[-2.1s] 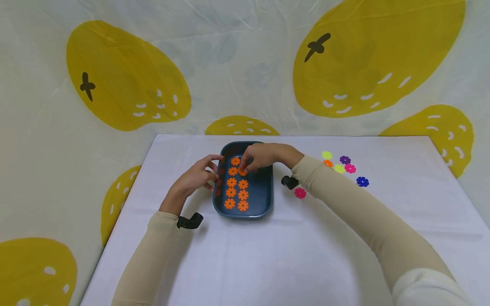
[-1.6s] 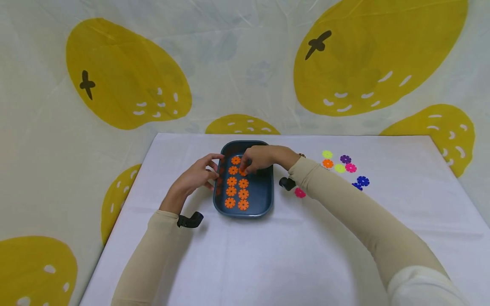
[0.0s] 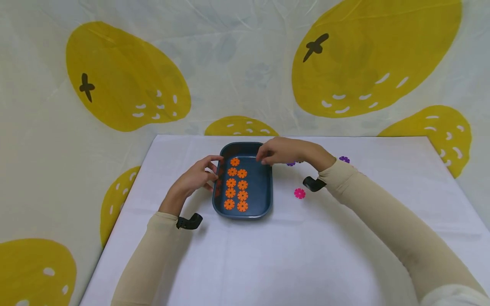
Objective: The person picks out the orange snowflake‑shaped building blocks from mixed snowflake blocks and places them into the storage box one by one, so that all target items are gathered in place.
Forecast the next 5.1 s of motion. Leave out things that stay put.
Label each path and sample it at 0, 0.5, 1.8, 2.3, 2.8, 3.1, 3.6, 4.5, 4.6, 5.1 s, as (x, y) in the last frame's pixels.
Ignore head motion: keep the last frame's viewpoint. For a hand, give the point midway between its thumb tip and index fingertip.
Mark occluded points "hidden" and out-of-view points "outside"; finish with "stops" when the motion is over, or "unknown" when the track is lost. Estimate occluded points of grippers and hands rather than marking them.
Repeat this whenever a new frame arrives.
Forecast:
right hand: (264, 163) (279, 162) (309, 165) (319, 164) (328, 166) (331, 166) (333, 166) (330, 164) (332, 164) (333, 167)

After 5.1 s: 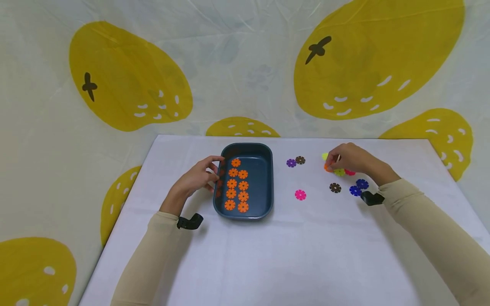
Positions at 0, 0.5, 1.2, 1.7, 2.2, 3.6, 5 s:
orange snowflake block: (328, 167) (326, 167) (315, 161) (307, 158) (300, 156) (279, 151) (255, 155)
right hand: (334, 169) (332, 166) (321, 161) (314, 157) (306, 156) (286, 151) (260, 153)

